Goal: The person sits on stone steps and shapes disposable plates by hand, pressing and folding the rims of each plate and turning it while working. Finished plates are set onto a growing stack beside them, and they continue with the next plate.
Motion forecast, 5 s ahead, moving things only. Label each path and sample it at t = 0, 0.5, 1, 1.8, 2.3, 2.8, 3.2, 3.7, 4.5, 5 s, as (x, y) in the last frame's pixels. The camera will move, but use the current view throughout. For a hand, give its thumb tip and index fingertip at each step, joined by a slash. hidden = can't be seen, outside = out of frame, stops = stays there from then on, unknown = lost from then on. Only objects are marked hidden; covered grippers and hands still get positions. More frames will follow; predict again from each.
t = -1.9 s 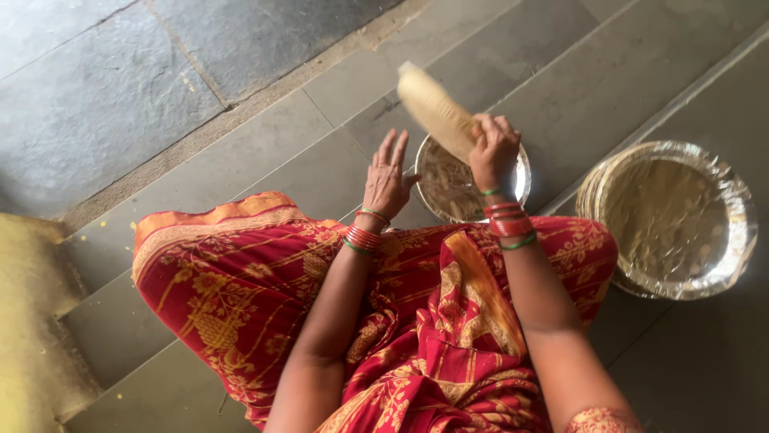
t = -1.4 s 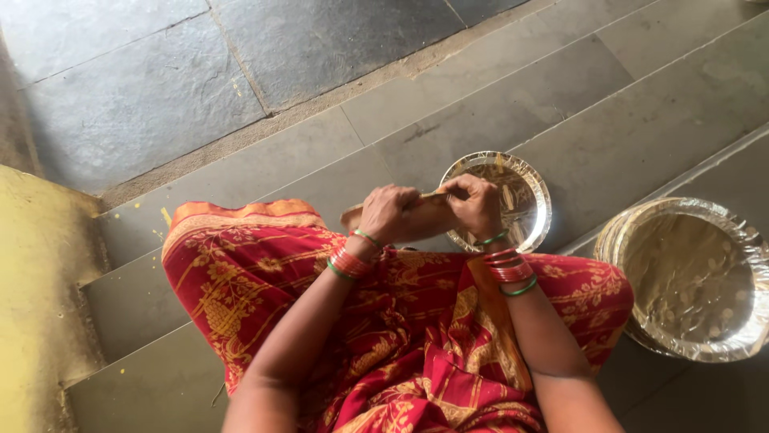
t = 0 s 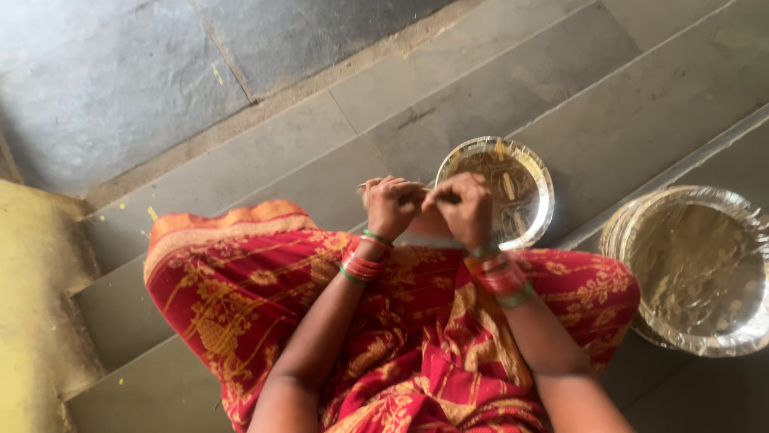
gold paper plate with brown underside: (419, 212) (423, 200) (423, 200) (417, 203) (426, 200) (426, 199) (423, 200) (417, 199) (432, 191) (421, 177)
left hand: (418, 200)/(423, 194) (425, 188)/(423, 178) (419, 196)/(422, 192) (423, 197)/(426, 194) (421, 191)/(424, 183) (423, 193)/(429, 189) (415, 197)/(421, 192) (418, 196)/(424, 189) (426, 190)/(424, 175) (412, 197)/(419, 192)
right hand: (436, 191)/(438, 195) (455, 184)/(453, 181) (441, 191)/(442, 190) (443, 187)/(443, 189) (457, 184)/(457, 179) (454, 186)/(451, 183) (439, 195)/(435, 193) (445, 186)/(441, 184) (469, 177)/(462, 176) (434, 196)/(432, 196)

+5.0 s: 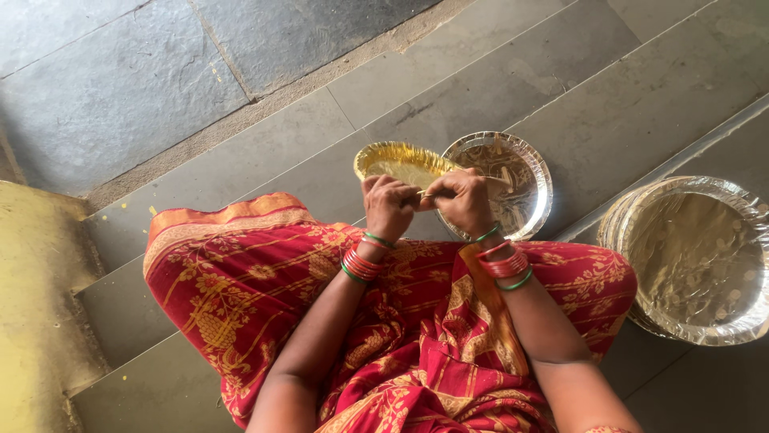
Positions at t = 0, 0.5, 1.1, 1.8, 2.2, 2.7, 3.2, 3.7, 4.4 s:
gold paper plate with brown underside: (419, 174) (417, 195) (423, 194) (419, 181) (412, 174) (422, 200) (414, 200) (431, 191) (419, 195)
right hand: (432, 193)/(431, 193) (444, 181)/(440, 176) (444, 179)/(442, 174) (433, 186)/(434, 182) (431, 186)/(432, 181) (426, 187)/(431, 183) (437, 179)/(440, 174) (459, 178)/(450, 175) (433, 190)/(429, 196)

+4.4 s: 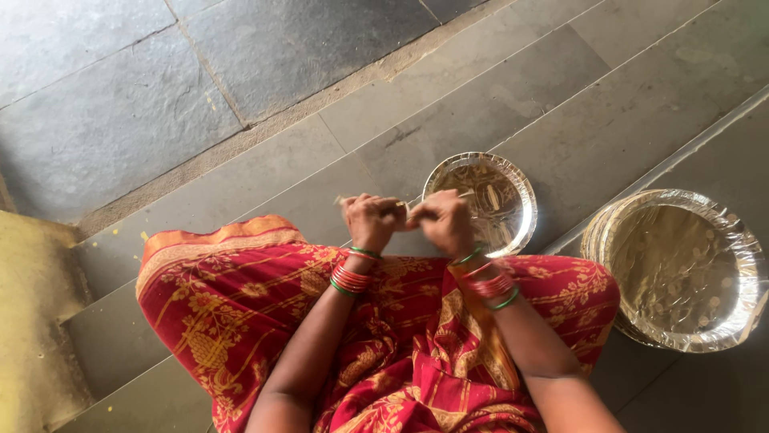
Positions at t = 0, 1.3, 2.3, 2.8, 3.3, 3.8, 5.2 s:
right hand: (422, 209)/(418, 215) (446, 194)/(434, 188) (420, 209)/(418, 208) (423, 205)/(421, 203) (423, 206)/(421, 204) (429, 199)/(423, 195) (418, 209)/(426, 203)

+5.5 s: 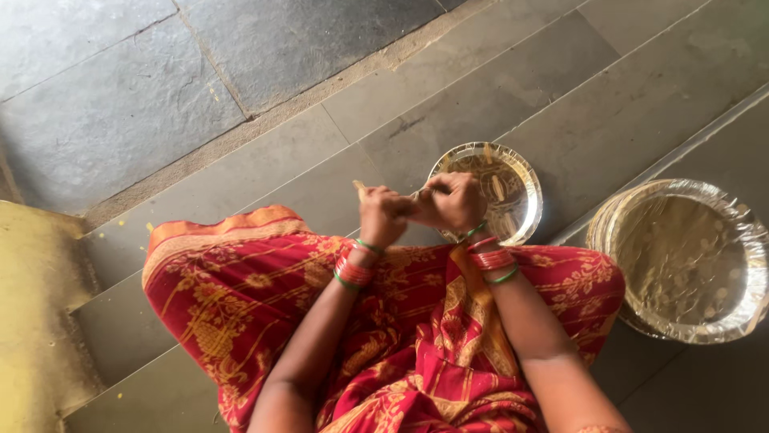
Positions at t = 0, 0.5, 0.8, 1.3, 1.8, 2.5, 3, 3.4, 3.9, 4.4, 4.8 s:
left hand: (411, 211)/(415, 209) (414, 197)/(409, 181) (411, 202)/(416, 196) (409, 200)/(412, 194) (413, 203)/(415, 198) (411, 201)/(412, 193) (415, 201)/(416, 196) (409, 208)/(418, 206) (413, 204)/(419, 200) (417, 208)/(420, 202) (408, 202)/(411, 189)
right hand: (422, 194)/(428, 191) (451, 179)/(445, 176) (443, 188)/(437, 185) (429, 194)/(431, 198) (436, 191)/(430, 195) (442, 187)/(440, 184) (437, 192)/(434, 190) (435, 189)/(431, 191) (431, 196)/(427, 199) (438, 189)/(438, 188) (447, 187)/(447, 183)

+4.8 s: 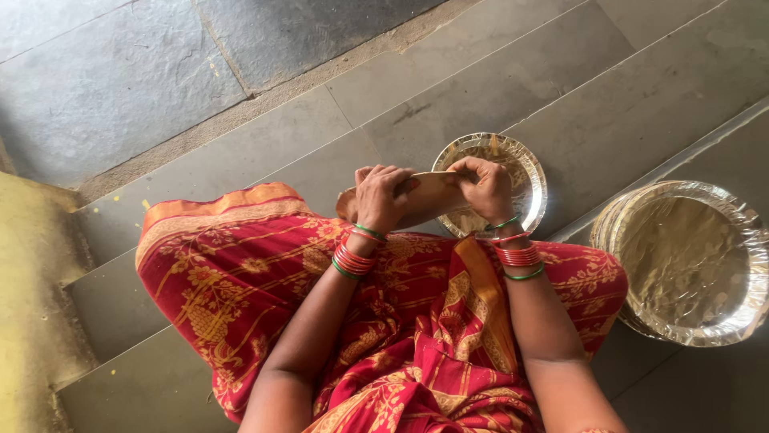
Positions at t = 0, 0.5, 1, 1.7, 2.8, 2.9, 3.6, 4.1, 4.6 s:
right hand: (451, 175)/(452, 171) (427, 187)/(434, 186) (428, 181)/(430, 179) (435, 179)/(443, 172) (433, 182)/(434, 180) (427, 188)/(428, 183) (451, 176)/(449, 168) (441, 179)/(440, 174) (430, 187)/(436, 186)

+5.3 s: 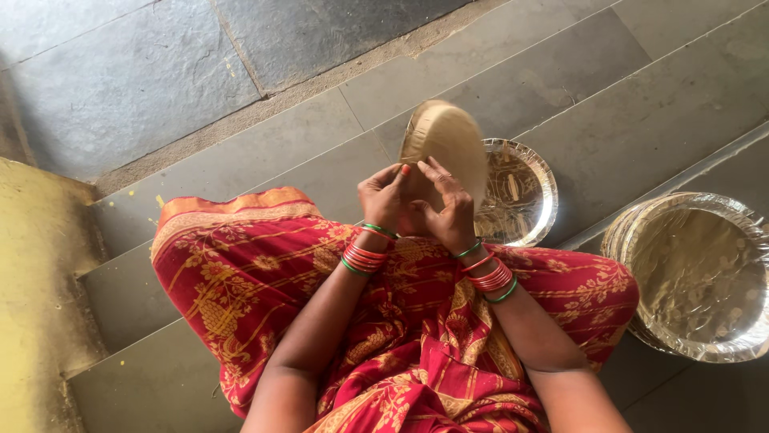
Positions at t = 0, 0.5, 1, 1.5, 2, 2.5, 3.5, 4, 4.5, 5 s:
gold paper plate with brown underside: (441, 166) (414, 180) (412, 177) (406, 180) (412, 177) (408, 173) (408, 163) (396, 148) (394, 142) (347, 163)
gold paper plate with uneven rim: hidden hidden hidden hidden hidden (452, 197) (469, 171) (554, 174) (573, 197) (577, 177)
left hand: (406, 167)/(408, 163) (412, 172)/(421, 170) (412, 175)/(420, 173) (428, 194)/(430, 179) (434, 204)/(440, 181) (422, 196)/(433, 174) (381, 172)/(390, 148) (322, 157)/(315, 133) (295, 160)/(294, 148) (321, 151)/(319, 144)
right hand: (413, 201)/(424, 161) (414, 203)/(425, 162) (426, 188)/(426, 164) (423, 188)/(433, 167) (442, 192)/(443, 160) (465, 185)/(469, 150) (507, 165)/(520, 149) (613, 173)/(635, 172) (645, 179)/(664, 180) (639, 165)/(659, 153)

